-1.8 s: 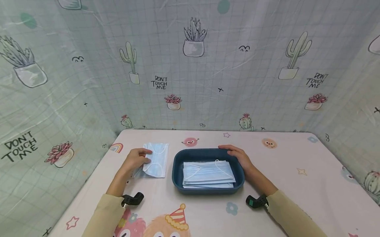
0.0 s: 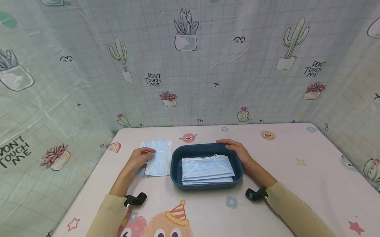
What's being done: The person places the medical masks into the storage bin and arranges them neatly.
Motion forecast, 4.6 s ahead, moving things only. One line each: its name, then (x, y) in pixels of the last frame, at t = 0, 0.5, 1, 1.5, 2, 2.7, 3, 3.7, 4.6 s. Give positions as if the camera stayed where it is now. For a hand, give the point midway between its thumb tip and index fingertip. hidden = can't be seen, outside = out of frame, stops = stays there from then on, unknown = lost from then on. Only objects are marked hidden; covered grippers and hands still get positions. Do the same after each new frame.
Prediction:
light blue medical mask: (159, 158) (160, 159) (160, 160) (162, 160) (163, 158) (162, 145) (165, 143) (187, 138) (204, 155)
left hand: (153, 154) (154, 153) (154, 154) (156, 154) (156, 153) (155, 141) (159, 139) (182, 133) (205, 143)

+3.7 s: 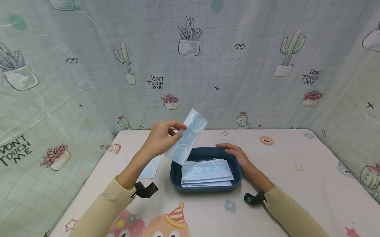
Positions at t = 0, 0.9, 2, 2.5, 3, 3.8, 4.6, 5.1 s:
light blue medical mask: (186, 137) (203, 155) (208, 167) (208, 167) (208, 168) (208, 172) stops
left hand: (182, 133) (204, 143) (208, 156) (207, 158) (206, 160) (208, 165) (208, 153) (186, 147)

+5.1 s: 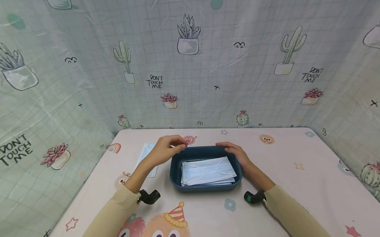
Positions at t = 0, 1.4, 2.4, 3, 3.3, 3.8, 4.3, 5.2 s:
left hand: (185, 146) (150, 144) (149, 147) (149, 148) (149, 148) (149, 149) (147, 150) (138, 154)

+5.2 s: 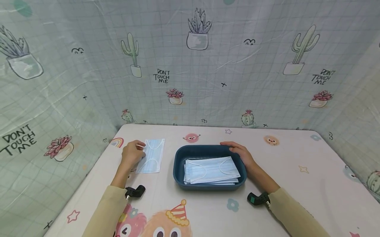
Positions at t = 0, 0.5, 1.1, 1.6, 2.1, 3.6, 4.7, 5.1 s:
light blue medical mask: (151, 156) (151, 155) (155, 155) (157, 155) (158, 154) (161, 155) stops
left hand: (142, 150) (140, 152) (145, 148) (150, 151) (151, 151) (154, 150) stops

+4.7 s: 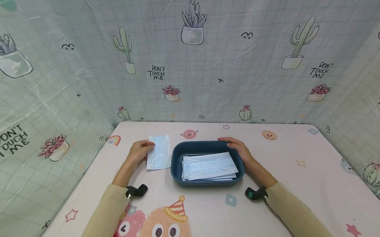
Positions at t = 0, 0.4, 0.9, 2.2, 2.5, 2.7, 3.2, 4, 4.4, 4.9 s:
light blue medical mask: (159, 152) (159, 153) (159, 153) (159, 153) (158, 152) (157, 152) (158, 152) (164, 154) (161, 149) (159, 142)
left hand: (152, 146) (152, 146) (152, 146) (153, 149) (152, 147) (151, 147) (151, 146) (159, 149) (153, 145) (150, 137)

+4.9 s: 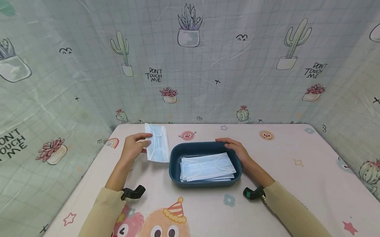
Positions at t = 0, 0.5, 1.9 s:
light blue medical mask: (157, 143) (161, 135) hidden
left hand: (148, 139) (155, 129) unknown

